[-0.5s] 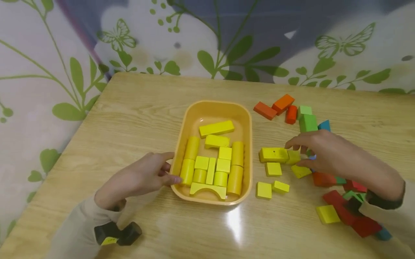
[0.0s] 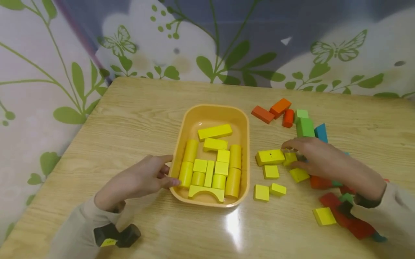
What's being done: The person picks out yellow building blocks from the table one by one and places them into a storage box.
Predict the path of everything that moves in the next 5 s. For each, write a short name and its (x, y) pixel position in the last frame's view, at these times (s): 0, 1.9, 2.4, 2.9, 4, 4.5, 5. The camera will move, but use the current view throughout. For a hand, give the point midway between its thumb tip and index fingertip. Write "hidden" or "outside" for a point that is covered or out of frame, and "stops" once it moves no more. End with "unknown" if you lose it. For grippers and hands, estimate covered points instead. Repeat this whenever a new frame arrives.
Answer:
yellow rectangular block: (215, 145) (215, 145) (215, 145) (209, 140) (201, 149) stops
yellow cube: (223, 156) (223, 156) (221, 154) (221, 148) (209, 119) stops
yellow rectangular block with a hole: (270, 157) (270, 157) (270, 157) (270, 157) (270, 157) (270, 157) (243, 134)
right hand: (282, 157) (259, 150) (223, 156) (226, 146) (201, 143) (252, 142) (239, 133)

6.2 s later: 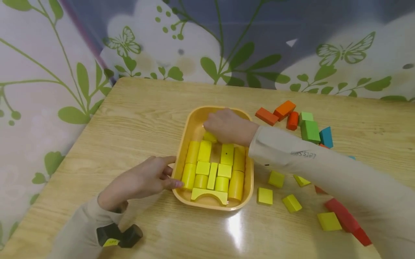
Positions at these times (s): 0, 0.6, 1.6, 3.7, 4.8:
long flat yellow block: (210, 137) (214, 139) (217, 147) stops
small flat yellow block: (292, 204) (292, 204) (292, 204) (288, 195) (219, 148)
right hand: (216, 131) (218, 137) (216, 137) (277, 193) (218, 152)

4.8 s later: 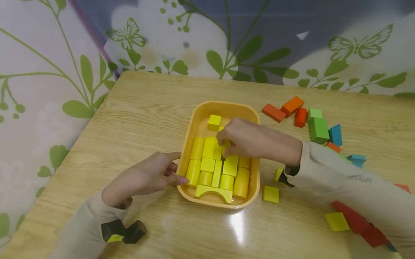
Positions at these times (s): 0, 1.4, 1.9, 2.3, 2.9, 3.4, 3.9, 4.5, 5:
yellow cube: (214, 122) (214, 122) (214, 122) (214, 122) (214, 122) (214, 122) (215, 123) (229, 124) (228, 123)
small flat yellow block: (225, 145) (230, 134) stops
small flat yellow block: (279, 175) (279, 175) (279, 175) (248, 152) (215, 126) (218, 132) stops
right hand: (223, 149) (228, 136) (248, 134) unknown

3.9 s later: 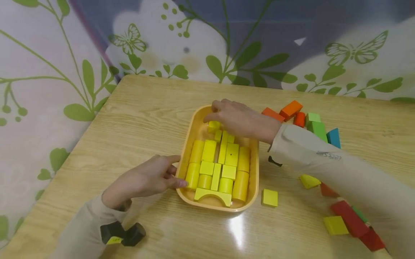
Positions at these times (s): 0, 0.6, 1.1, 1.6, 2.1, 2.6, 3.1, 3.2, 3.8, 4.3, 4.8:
yellow cube: (214, 126) (228, 128) stops
yellow square block: (270, 198) (270, 198) (270, 198) (270, 198) (269, 161) (220, 143) (220, 137) (224, 136) (218, 133) stops
yellow square block: (336, 225) (336, 225) (336, 225) (336, 225) (336, 225) (336, 225) (336, 225) (336, 225) (336, 225) (336, 225) (299, 193)
right hand: (214, 124) (225, 126) (229, 124) unknown

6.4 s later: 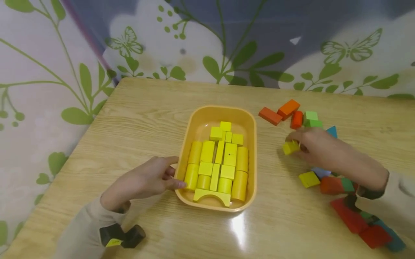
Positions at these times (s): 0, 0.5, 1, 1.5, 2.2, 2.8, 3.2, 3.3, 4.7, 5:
yellow square block: (216, 133) (216, 133) (216, 133) (216, 133) (216, 133) (205, 134) (207, 138) stops
yellow square block: (290, 147) (228, 121) (227, 121) (226, 122) (225, 123) hidden hidden hidden (224, 132) (220, 132)
right hand: (282, 148) (224, 121) (225, 122) (247, 139) (228, 133) (208, 131) (210, 139) (210, 137) (219, 134) (219, 132)

